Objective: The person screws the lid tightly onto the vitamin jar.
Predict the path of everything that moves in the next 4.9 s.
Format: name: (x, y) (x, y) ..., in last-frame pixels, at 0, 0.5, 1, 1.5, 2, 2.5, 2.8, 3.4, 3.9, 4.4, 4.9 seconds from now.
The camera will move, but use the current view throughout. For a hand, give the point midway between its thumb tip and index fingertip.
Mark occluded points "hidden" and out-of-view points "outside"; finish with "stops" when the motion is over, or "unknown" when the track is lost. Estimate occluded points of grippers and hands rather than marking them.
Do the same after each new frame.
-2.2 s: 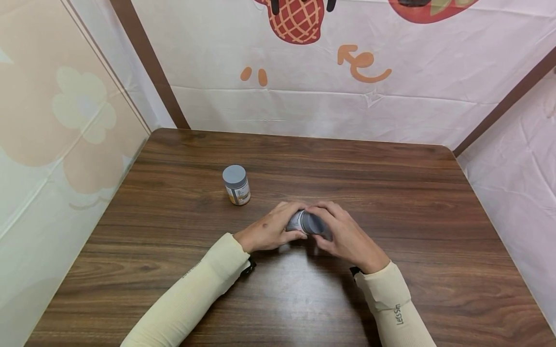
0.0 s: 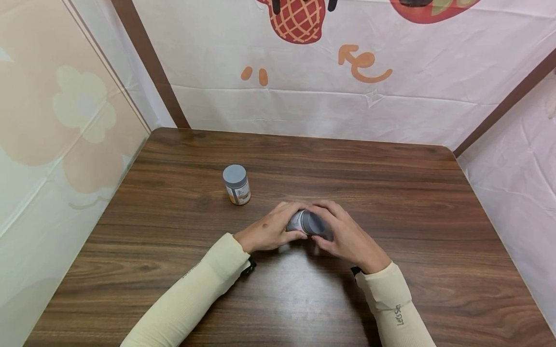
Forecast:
vitamin jar with pink and white label: (296, 223) (296, 223) (296, 223) (296, 223) (296, 223) (297, 222) (298, 223) (297, 219) (301, 216) (310, 214) (318, 210)
gray-blue screw lid: (314, 224) (313, 223) (314, 223) (314, 224) (313, 224) (314, 223) (314, 222) (310, 215) (309, 211) (314, 205) (321, 200)
left hand: (297, 222) (298, 223) (298, 223) (298, 223) (298, 222) (299, 222) (299, 221) (296, 218) (296, 214) (301, 208) (306, 203)
right hand: (298, 223) (298, 222) (297, 222) (299, 224) (299, 223) (299, 223) (301, 221) (305, 218) (308, 216) (310, 218) (316, 215)

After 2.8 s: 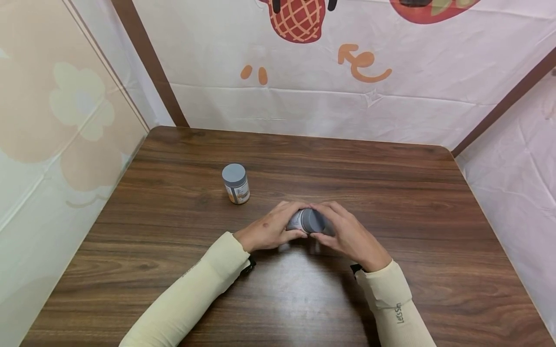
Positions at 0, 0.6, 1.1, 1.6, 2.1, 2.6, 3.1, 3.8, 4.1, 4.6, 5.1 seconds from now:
vitamin jar with pink and white label: (297, 222) (296, 218) (301, 215) (309, 213) (317, 210) (327, 206) (334, 201) (338, 199) stops
gray-blue screw lid: (314, 221) (309, 214) (308, 210) (314, 204) (320, 199) (330, 194) (338, 190) (342, 186) stops
left hand: (298, 220) (295, 217) (295, 213) (300, 208) (305, 202) (314, 198) (320, 194) (324, 190) stops
right hand: (300, 221) (304, 217) (307, 215) (309, 217) (316, 214) (324, 209) (331, 205) (336, 203) stops

